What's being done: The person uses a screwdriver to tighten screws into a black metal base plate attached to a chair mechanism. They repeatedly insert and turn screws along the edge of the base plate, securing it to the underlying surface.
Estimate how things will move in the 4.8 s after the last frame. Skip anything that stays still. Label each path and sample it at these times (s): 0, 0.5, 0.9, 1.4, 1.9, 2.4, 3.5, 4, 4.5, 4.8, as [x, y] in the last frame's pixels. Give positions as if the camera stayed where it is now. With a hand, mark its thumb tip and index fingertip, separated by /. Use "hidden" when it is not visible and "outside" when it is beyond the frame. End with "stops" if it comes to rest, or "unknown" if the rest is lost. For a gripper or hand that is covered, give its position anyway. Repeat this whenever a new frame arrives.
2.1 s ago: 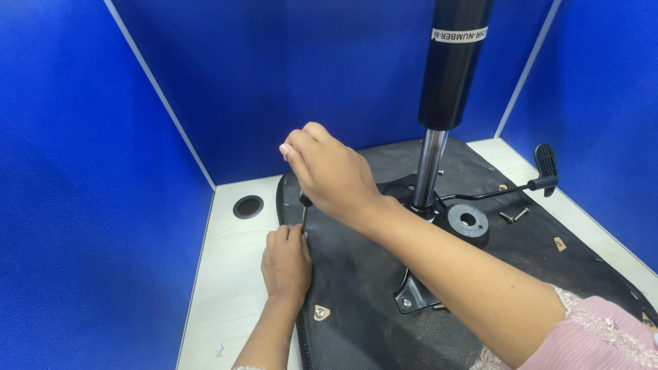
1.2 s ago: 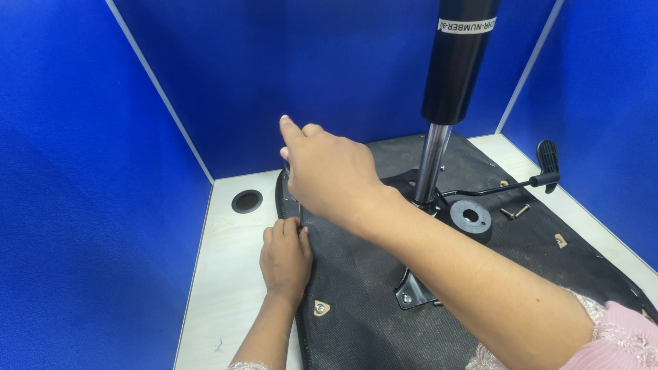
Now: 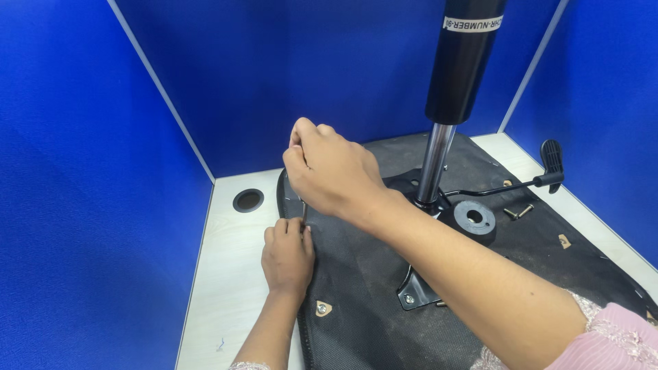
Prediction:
black-handled screwdriver: [302, 192] [302, 193] [297, 191] [306, 191] [296, 190] [286, 189] [291, 186] [290, 194] [289, 197] [288, 187]
left hand: [307, 230]/[301, 227] [307, 230]/[301, 226] [307, 231]/[301, 225] [311, 229]/[302, 230] [309, 230]/[302, 228] [308, 234]/[301, 233] [308, 230]/[302, 229] [305, 231]/[299, 229] [328, 220]/[292, 200] [333, 181]/[284, 162]
right hand: [295, 146]/[301, 150] [279, 156]/[281, 144] [270, 159]/[288, 149] [289, 148]/[314, 145] [265, 166]/[265, 150] [256, 175]/[243, 159] [261, 170]/[285, 163] [272, 179]/[292, 180] [265, 165]/[286, 175] [260, 160]/[287, 173]

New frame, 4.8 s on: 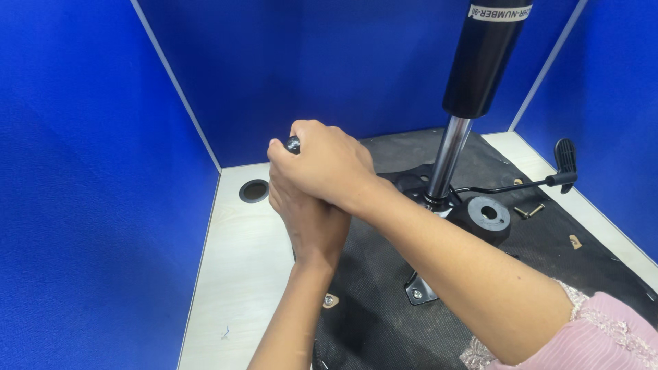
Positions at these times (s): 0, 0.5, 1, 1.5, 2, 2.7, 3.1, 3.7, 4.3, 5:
black-handled screwdriver: [298, 175] [298, 171] [297, 170] [319, 155] [309, 163] [320, 158] [311, 161] [319, 167] stops
left hand: [343, 170]/[294, 149] [329, 149]/[300, 144] [311, 145]/[314, 147] [352, 134]/[310, 125] [329, 134]/[324, 135] [342, 137]/[331, 142] [337, 135]/[328, 155] [343, 149]/[323, 149] [334, 142]/[331, 153] [335, 145]/[330, 164]
right hand: [272, 146]/[297, 161] [267, 144]/[296, 136] [286, 143]/[270, 134] [297, 132]/[296, 117] [309, 137]/[296, 110] [302, 143]/[338, 132] [315, 136]/[302, 124] [301, 152]/[313, 129] [313, 147]/[309, 126] [303, 153]/[331, 140]

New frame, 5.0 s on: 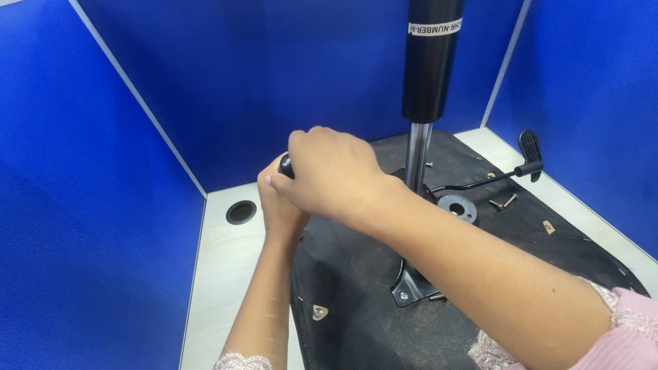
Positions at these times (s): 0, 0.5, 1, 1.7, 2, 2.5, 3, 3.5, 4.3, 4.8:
black-handled screwdriver: [291, 183] [294, 185] [290, 179] [283, 187] [284, 186] [288, 184] [281, 182] [284, 180] [272, 191] [268, 194]
left hand: [309, 162]/[307, 181] [329, 169]/[295, 159] [312, 167]/[312, 178] [300, 170]/[301, 189] [308, 167]/[306, 179] [327, 173]/[291, 166] [304, 169]/[306, 177] [296, 165]/[278, 156] [276, 135]/[279, 166] [274, 150]/[281, 177]
right hand: [276, 175]/[302, 159] [274, 164]/[310, 163] [291, 177]/[306, 164] [263, 184]/[297, 173] [265, 183]/[282, 163] [282, 159]/[301, 157] [274, 180]/[282, 163] [274, 170]/[284, 156] [296, 229]/[290, 211] [302, 243]/[297, 227]

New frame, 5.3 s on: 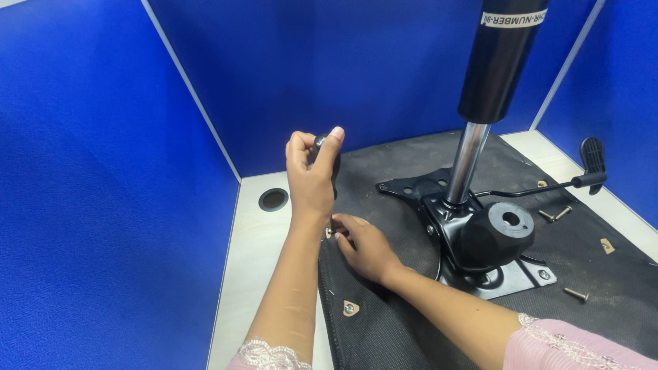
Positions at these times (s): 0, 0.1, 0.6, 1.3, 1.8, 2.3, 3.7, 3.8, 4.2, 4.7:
black-handled screwdriver: [328, 178] [330, 172] [336, 179] [326, 167] [324, 177] [328, 178] [311, 184] [318, 183] [333, 161] [339, 172]
left hand: [338, 128]/[324, 148] [335, 132]/[326, 154] [342, 134]/[349, 164] [315, 126]/[322, 144] [298, 136]/[330, 165] [342, 144]/[334, 157] [298, 130]/[312, 152] [311, 127]/[312, 142] [314, 120]/[343, 141] [334, 125]/[348, 149]

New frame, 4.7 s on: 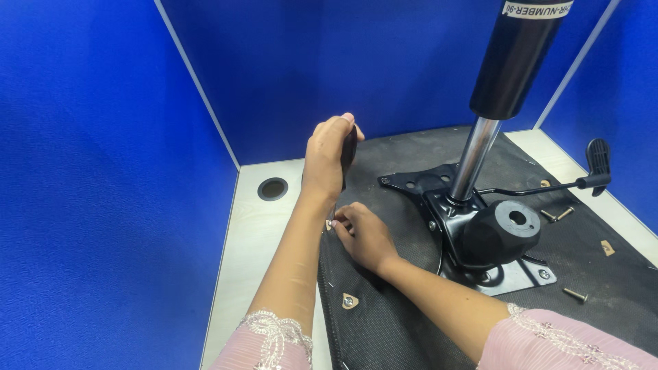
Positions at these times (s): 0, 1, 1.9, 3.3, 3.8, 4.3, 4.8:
black-handled screwdriver: [347, 164] [328, 171] [326, 183] [327, 173] [324, 173] [340, 178] [327, 179]
left hand: [345, 116]/[357, 141] [294, 123]/[343, 147] [350, 238]/[323, 211] stops
right hand: [335, 224]/[337, 218] [359, 117]/[339, 99] [304, 159]/[311, 152] [305, 139]/[308, 137] [303, 138]/[326, 139] [329, 122]/[334, 121] [314, 139]/[318, 134]

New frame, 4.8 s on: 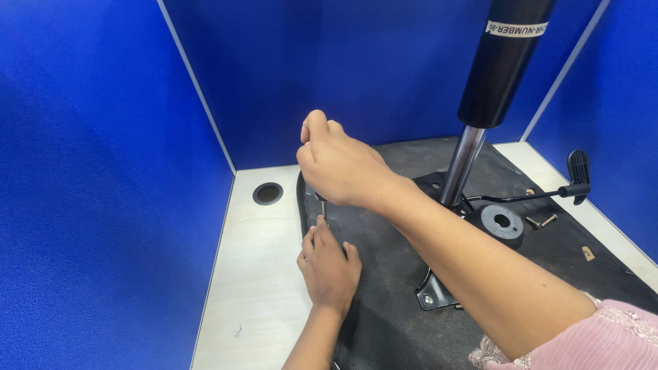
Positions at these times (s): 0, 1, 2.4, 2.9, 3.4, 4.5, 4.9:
black-handled screwdriver: [321, 183] [327, 186] [326, 185] [330, 186] [335, 183] [319, 184] [318, 190]
right hand: [308, 145]/[312, 141] [305, 139]/[316, 150] [312, 146]/[325, 139] [326, 141]/[339, 133] [325, 139]/[340, 145] [312, 143]/[326, 146] [297, 155]/[330, 170]

